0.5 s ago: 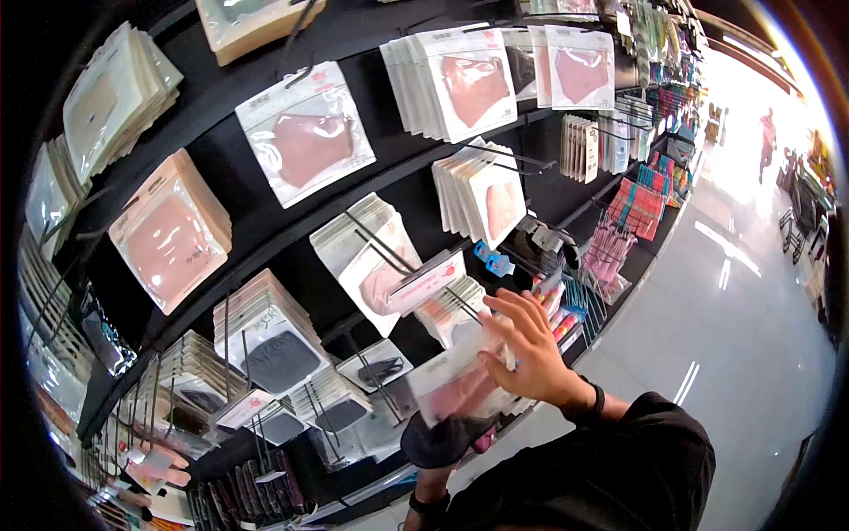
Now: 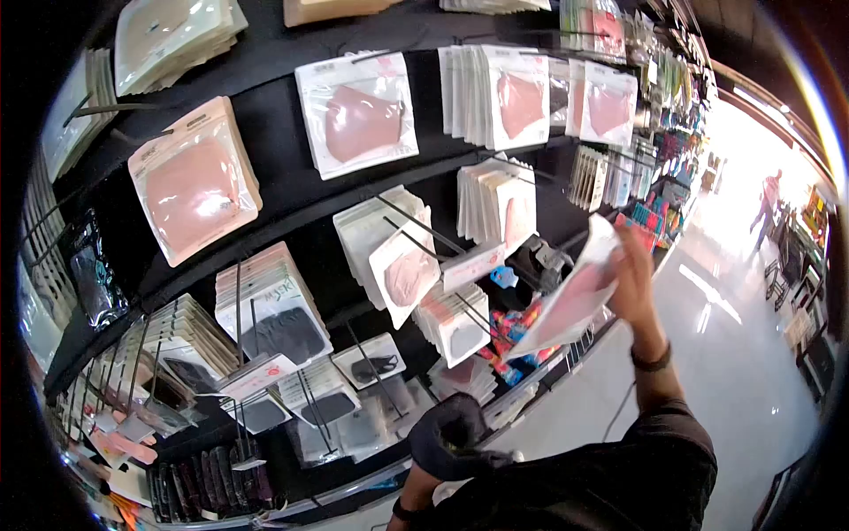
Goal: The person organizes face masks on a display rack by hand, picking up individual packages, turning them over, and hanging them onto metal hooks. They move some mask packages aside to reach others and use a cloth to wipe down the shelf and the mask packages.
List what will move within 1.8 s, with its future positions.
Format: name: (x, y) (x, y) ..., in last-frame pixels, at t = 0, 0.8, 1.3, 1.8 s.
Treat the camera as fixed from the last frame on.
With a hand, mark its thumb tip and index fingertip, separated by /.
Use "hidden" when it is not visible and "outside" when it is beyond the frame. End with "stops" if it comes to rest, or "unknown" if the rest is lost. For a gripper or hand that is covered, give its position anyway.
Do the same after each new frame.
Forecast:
pink face mask package: (572, 297) (420, 163) hidden hidden
dark cloth: (450, 437) (227, 501) hidden hidden
left hand: (480, 447)/(465, 422) (440, 453)/(415, 429) unknown
right hand: (610, 255)/(604, 238) (459, 23)/(452, 26) unknown

